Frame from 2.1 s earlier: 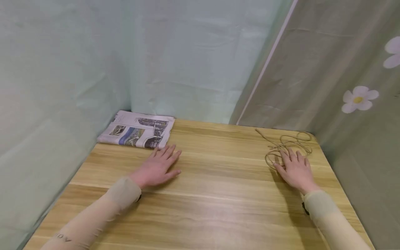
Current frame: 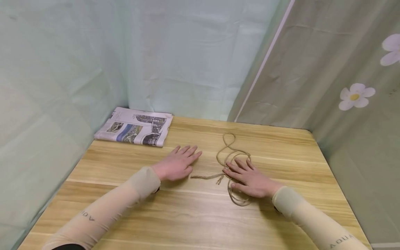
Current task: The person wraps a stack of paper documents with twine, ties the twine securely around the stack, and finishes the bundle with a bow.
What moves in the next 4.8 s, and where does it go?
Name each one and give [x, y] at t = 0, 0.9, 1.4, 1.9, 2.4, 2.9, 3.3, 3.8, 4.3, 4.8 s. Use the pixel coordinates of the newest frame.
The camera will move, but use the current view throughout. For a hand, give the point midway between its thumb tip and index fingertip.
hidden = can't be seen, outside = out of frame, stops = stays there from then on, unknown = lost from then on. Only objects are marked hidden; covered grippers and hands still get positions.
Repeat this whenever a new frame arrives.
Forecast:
brown twine: [230, 167] [215, 175] [210, 171] [211, 175] [212, 176] [204, 169] [200, 166] [200, 165] [203, 166] [204, 167]
left hand: [191, 160] [180, 171] [155, 174] [159, 170] [173, 167] [146, 158] [123, 154] [109, 157] [153, 167] [146, 168]
right hand: [223, 178] [236, 185] [256, 177] [270, 173] [240, 182] [260, 174] [272, 171] [280, 171] [267, 165] [265, 173]

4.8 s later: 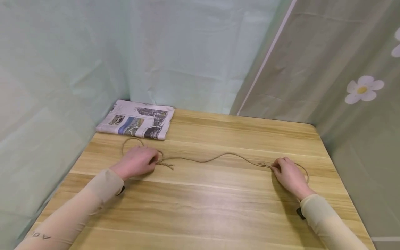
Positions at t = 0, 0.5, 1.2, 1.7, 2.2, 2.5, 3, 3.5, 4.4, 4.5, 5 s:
brown twine: [205, 161] [206, 156] [206, 157] [207, 157] [207, 164] [209, 164] [210, 169] [210, 162] [210, 168] [210, 169] [211, 165]
left hand: [147, 162] [138, 143] [123, 146] [142, 165] [131, 159] [164, 155] [152, 155] [126, 155] [150, 168] [147, 167] [138, 155]
right hand: [266, 168] [268, 169] [273, 170] [275, 170] [279, 171] [267, 175] [281, 176] [302, 174] [273, 170] [275, 171] [282, 174]

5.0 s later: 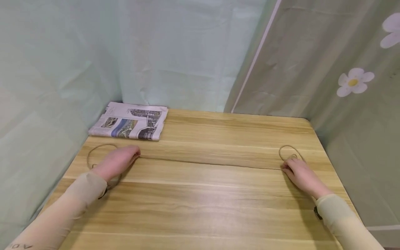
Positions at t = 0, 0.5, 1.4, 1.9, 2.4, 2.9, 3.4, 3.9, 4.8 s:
brown twine: [206, 163] [205, 166] [206, 157] [206, 155] [206, 153] [206, 151] [206, 151] [206, 152] [205, 156]
left hand: [131, 157] [129, 158] [127, 151] [127, 150] [126, 148] [127, 145] [126, 144] [125, 145] [115, 128]
right hand: [277, 169] [279, 166] [277, 162] [279, 160] [277, 158] [276, 155] [275, 157] [277, 158] [265, 152]

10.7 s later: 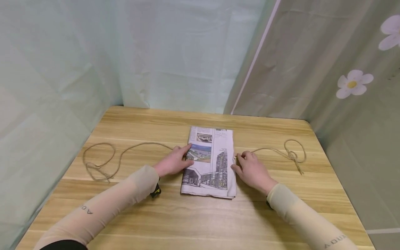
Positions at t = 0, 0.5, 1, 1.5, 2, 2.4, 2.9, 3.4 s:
brown twine: [164, 145] [164, 145] [164, 145] [164, 147] [163, 147] [165, 147] [164, 145] [177, 152]
left hand: [186, 153] [183, 152] [141, 137] [103, 148] [91, 157] [99, 160] [124, 130] [169, 127]
right hand: [229, 160] [232, 158] [231, 156] [200, 162] [177, 167] [187, 168] [205, 156] [203, 140]

